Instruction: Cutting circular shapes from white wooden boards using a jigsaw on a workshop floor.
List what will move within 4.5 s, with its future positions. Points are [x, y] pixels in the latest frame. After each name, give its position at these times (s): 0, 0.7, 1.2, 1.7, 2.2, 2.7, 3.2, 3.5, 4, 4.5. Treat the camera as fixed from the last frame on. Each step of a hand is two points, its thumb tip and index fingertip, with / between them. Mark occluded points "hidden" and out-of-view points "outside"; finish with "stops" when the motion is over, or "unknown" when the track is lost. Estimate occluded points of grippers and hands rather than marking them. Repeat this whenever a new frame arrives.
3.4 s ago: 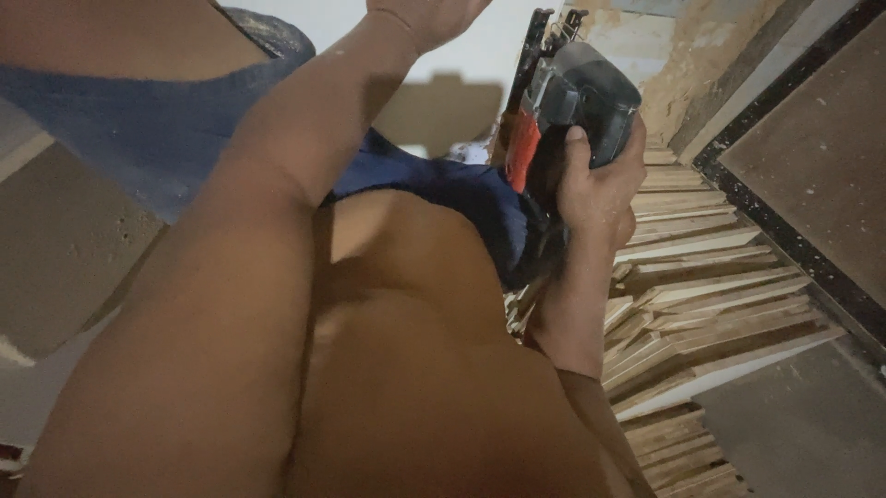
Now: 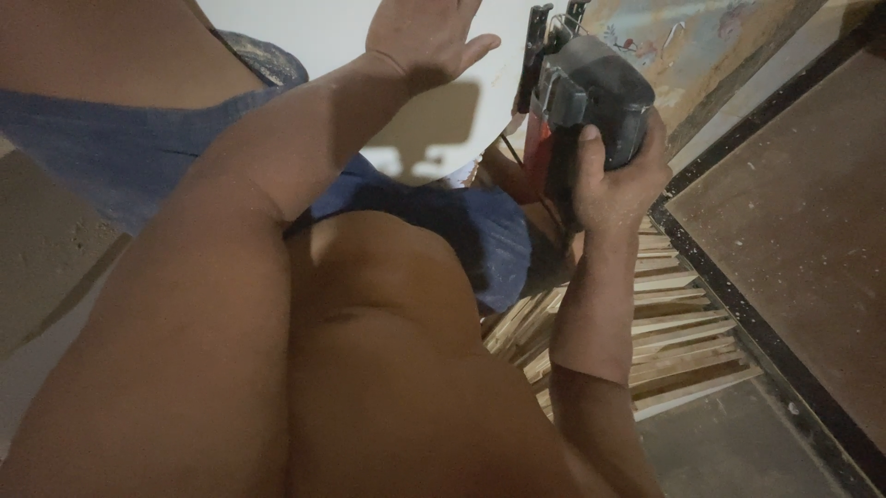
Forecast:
black and red jigsaw: [584, 108] [590, 91] [596, 79] [601, 62] [605, 45] [609, 29] [613, 12] outside outside outside
round white board: hidden hidden [402, 62] [398, 59] [399, 56] [402, 55] [404, 50] [400, 42] [361, 10] [360, 3]
right hand: [595, 130]/[640, 103] [602, 109]/[646, 75] [608, 96]/[653, 57] [612, 80]/[665, 41] [618, 62]/[662, 15] [621, 44]/outside [622, 21]/outside [623, 9]/outside outside outside

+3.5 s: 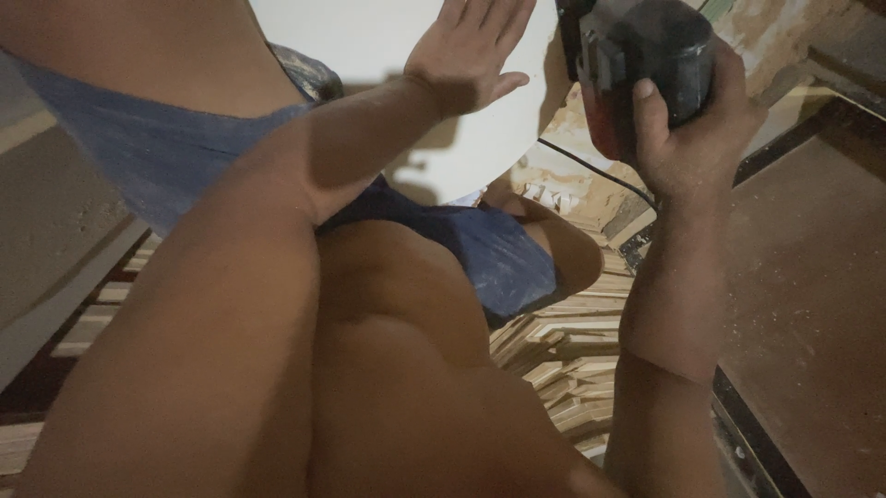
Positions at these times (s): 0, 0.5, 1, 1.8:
black and red jigsaw: [640, 69] [636, 55] [634, 38] [630, 13]
round white board: [432, 72] [400, 38] [401, 31] [409, 23]
right hand: [648, 81]/[689, 44] [642, 69]/[694, 21] [639, 51]/[692, 4] [642, 26]/outside

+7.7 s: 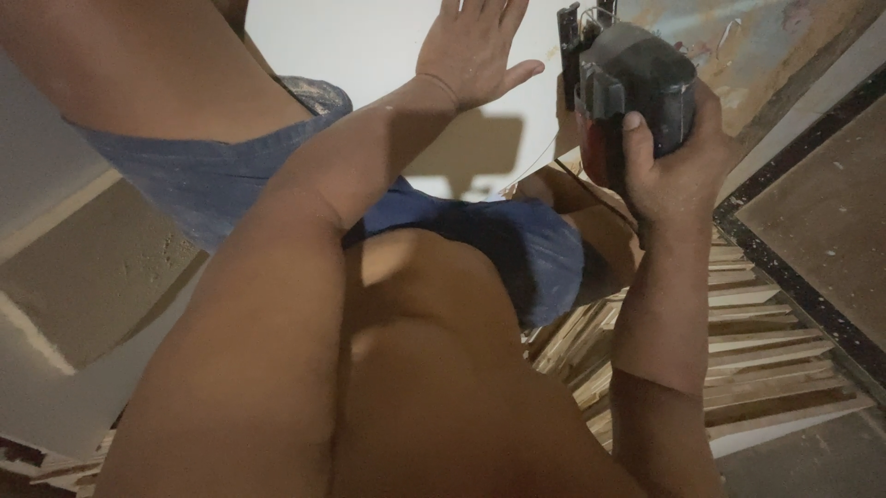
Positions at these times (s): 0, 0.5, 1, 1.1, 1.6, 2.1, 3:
black and red jigsaw: [627, 100] [635, 81] [629, 72] [629, 70] [629, 59] [629, 53] [634, 31]
right hand: [639, 115]/[681, 79] [644, 100]/[686, 59] [643, 92]/[684, 48] [642, 87]/[684, 45] [637, 77]/[680, 31] [636, 70]/[683, 18] [644, 43]/outside

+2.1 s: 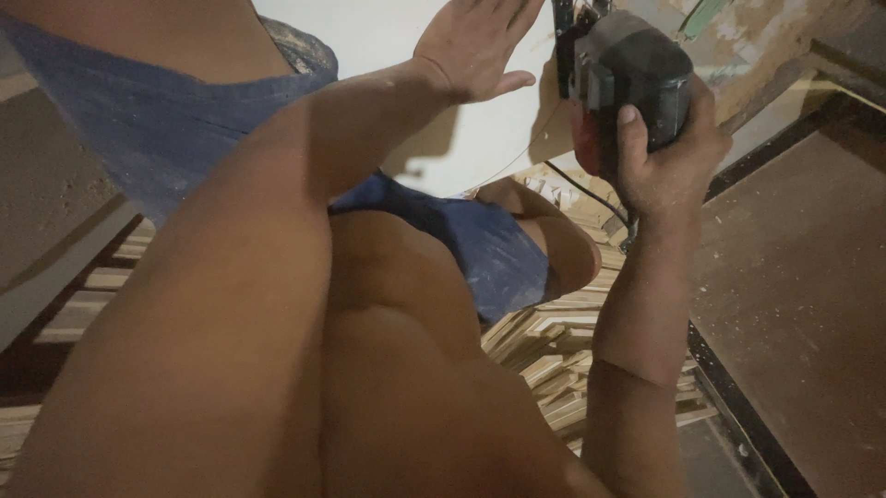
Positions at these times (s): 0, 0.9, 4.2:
black and red jigsaw: [624, 91] [634, 73] [687, 192]
round white board: [418, 62] [427, 58] [464, 10]
left hand: [537, 78]/outside [541, 78]/outside outside
right hand: [631, 109]/[673, 72] [642, 87]/[680, 50] [692, 212]/[720, 206]

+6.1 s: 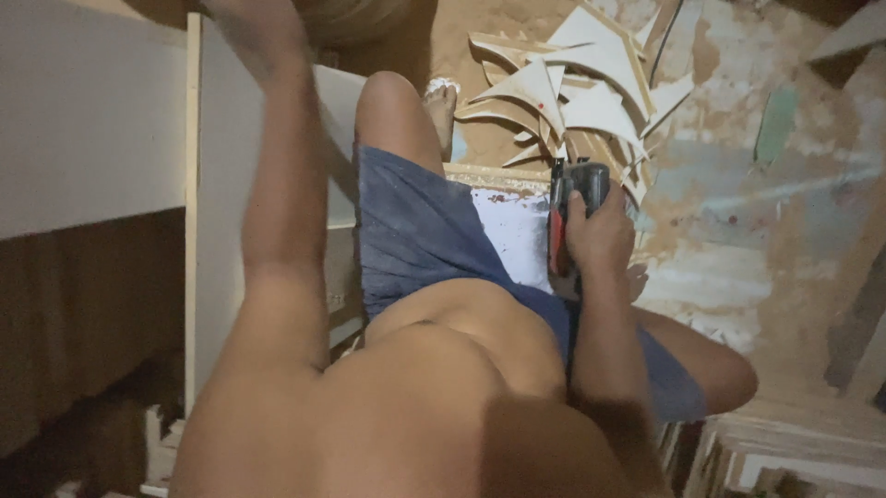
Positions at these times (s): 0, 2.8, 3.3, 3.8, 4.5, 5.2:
black and red jigsaw: [577, 210] [595, 230] stops
right hand: [577, 193]/[608, 185] [747, 447]/[872, 478] [747, 438]/outside [694, 337]/[743, 344] [753, 296]/[793, 317] [777, 305]/[796, 310]

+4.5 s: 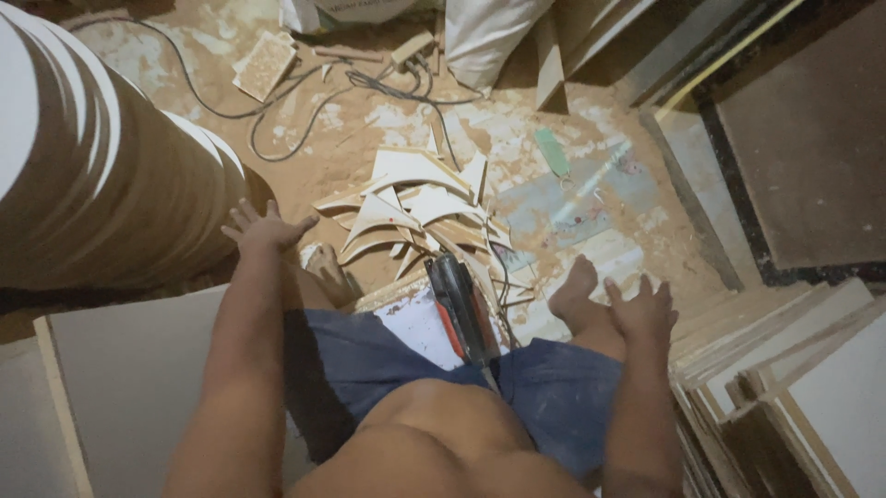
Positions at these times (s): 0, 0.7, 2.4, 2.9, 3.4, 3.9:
square white board: [850, 415] [850, 415] hidden hidden hidden [529, 188]
left hand: [319, 213]/[271, 202] [320, 197]/[294, 215] [409, 160]/[395, 149] [325, 173]/[290, 182] [304, 157]/[311, 178] [350, 7]/[360, 79]

